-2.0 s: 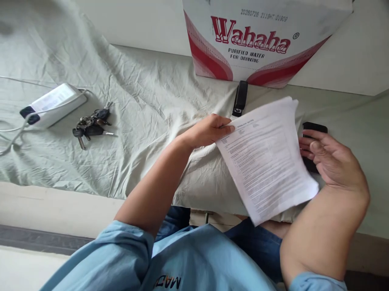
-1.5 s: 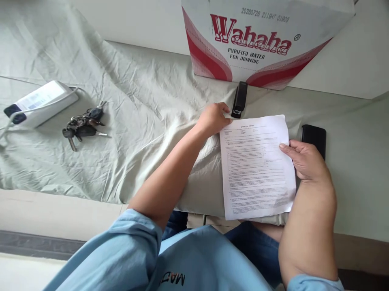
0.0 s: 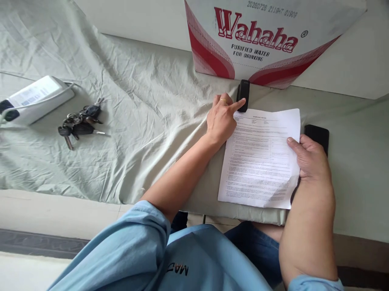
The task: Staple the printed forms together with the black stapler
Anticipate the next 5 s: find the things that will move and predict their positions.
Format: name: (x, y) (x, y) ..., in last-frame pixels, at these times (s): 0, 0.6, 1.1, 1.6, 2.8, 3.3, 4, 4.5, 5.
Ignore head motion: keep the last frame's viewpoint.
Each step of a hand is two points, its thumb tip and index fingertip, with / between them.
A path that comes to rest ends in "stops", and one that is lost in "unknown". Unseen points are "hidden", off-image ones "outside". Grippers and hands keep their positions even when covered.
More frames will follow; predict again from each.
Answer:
stack of white printed forms: (261, 158) (277, 150) (276, 154) (271, 154) (270, 150) (275, 82) (289, 130) (289, 97) (265, 163)
left hand: (235, 108)/(243, 100) (259, 107)/(234, 124) (253, 103)/(253, 119) (246, 94)/(250, 121) (258, 103)/(251, 122) (215, 75)/(223, 78) (233, 118)/(227, 113) (229, 91)/(225, 105) (246, 129)/(229, 132)
right hand: (280, 137)/(284, 136) (304, 139)/(307, 132) (306, 134)/(313, 133) (309, 132)/(316, 135) (316, 128)/(320, 128) (290, 137)/(304, 122) (293, 144)/(317, 129) (289, 143)/(303, 127) (295, 151)/(289, 139)

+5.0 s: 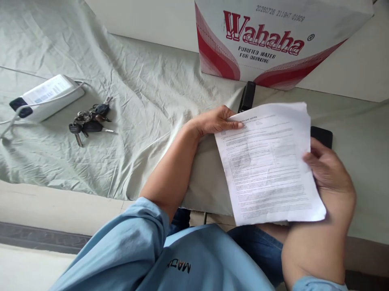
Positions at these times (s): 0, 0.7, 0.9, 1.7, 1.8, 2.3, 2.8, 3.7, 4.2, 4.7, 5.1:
stack of white printed forms: (269, 164) (269, 138) (268, 141) (266, 168) (264, 168) (257, 165) (259, 164) (255, 170) (265, 197) (267, 189) (269, 165)
black stapler: (247, 97) (247, 97) (247, 97) (247, 97) (247, 97) (247, 97) (249, 95) (248, 96) (238, 121) (241, 128) (228, 122)
left hand: (252, 130)/(235, 133) (255, 99)/(252, 115) (255, 102)/(250, 114) (243, 114)/(238, 105) (241, 113)/(236, 101) (236, 109)/(229, 97) (237, 105)/(243, 94) (248, 102)/(241, 85) (236, 131)/(234, 116) (244, 127)/(234, 142) (256, 147)/(229, 148)
right hand: (300, 153)/(293, 141) (289, 135)/(283, 132) (289, 135)/(282, 134) (291, 136)/(293, 142) (289, 137)/(294, 147) (284, 135)/(286, 144) (288, 135)/(290, 142) (278, 138)/(283, 141) (285, 170)/(284, 167) (301, 172)/(301, 171) (304, 146)/(308, 144)

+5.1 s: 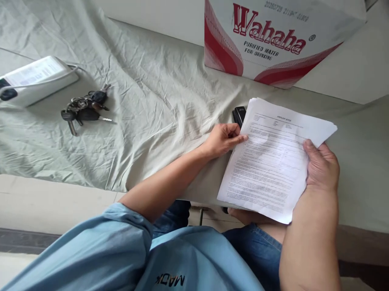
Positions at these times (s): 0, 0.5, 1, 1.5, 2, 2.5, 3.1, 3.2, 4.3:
stack of white printed forms: (270, 158) (267, 156) (273, 155) (269, 151) (273, 150) (277, 151) (275, 147) (279, 144) (267, 104)
left hand: (261, 139)/(232, 141) (249, 122)/(244, 139) (246, 118)/(245, 132) (247, 118)/(244, 127) (237, 111)/(246, 121) (241, 118)/(250, 126) (244, 117)/(249, 127) (243, 116)/(248, 126) (216, 94)/(229, 96)
right hand: (302, 140)/(305, 140) (302, 141)/(303, 143) (312, 143)/(313, 141) (303, 143)/(309, 140) (317, 142)/(318, 143) (320, 146)/(321, 143) (327, 139)/(324, 135) (333, 140)/(326, 136) (316, 151)/(296, 129)

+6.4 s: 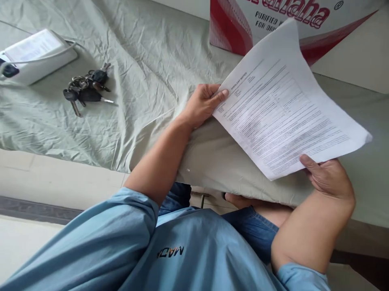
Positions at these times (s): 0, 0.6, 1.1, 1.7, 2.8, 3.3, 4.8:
stack of white printed forms: (284, 109) (252, 168) (255, 171) (256, 174) (265, 172) (264, 178) (267, 149)
black stapler: (234, 99) (234, 99) (234, 99) (256, 107) (252, 108) (254, 108) hidden
left hand: (234, 91)/(227, 104) (237, 132)/(231, 135) (228, 125)/(235, 128) (257, 120)/(261, 110) (259, 125)/(257, 115) (254, 117)/(254, 108) (253, 106)/(242, 119)
right hand: (299, 153)/(303, 143) (281, 139)/(279, 141) (281, 142)/(281, 145) (277, 142)/(282, 145) (285, 147)/(292, 149) (287, 154)/(291, 151) (310, 135)/(318, 137)

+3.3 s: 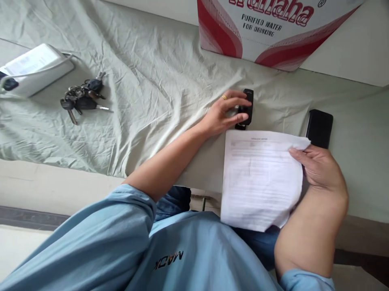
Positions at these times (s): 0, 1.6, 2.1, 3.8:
stack of white printed forms: (263, 179) (263, 148) (267, 145) (303, 124)
left hand: (248, 117)/(248, 109) (245, 106)/(236, 119) (242, 100)/(239, 117) unknown
right hand: (284, 153)/(288, 150) (305, 132)/(314, 134) (317, 130)/(320, 136) (314, 148)/(345, 141)

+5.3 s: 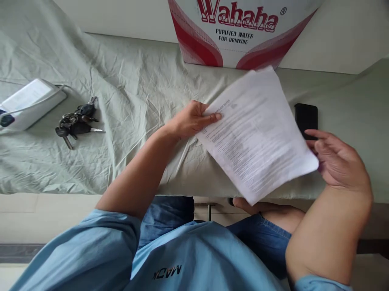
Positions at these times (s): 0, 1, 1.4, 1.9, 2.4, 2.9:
stack of white printed forms: (258, 133) (258, 168) (255, 168) (259, 162) (254, 171) (262, 172)
left hand: (228, 117)/(216, 127) (247, 139)/(240, 142) (247, 137)/(241, 139) (249, 144)/(218, 139) (250, 135)/(222, 139) (245, 131)/(224, 137)
right hand: (309, 142)/(304, 136) (279, 141)/(285, 140) (273, 142)/(281, 142) (282, 141)/(290, 138) (281, 138)/(281, 139) (281, 140)/(284, 144)

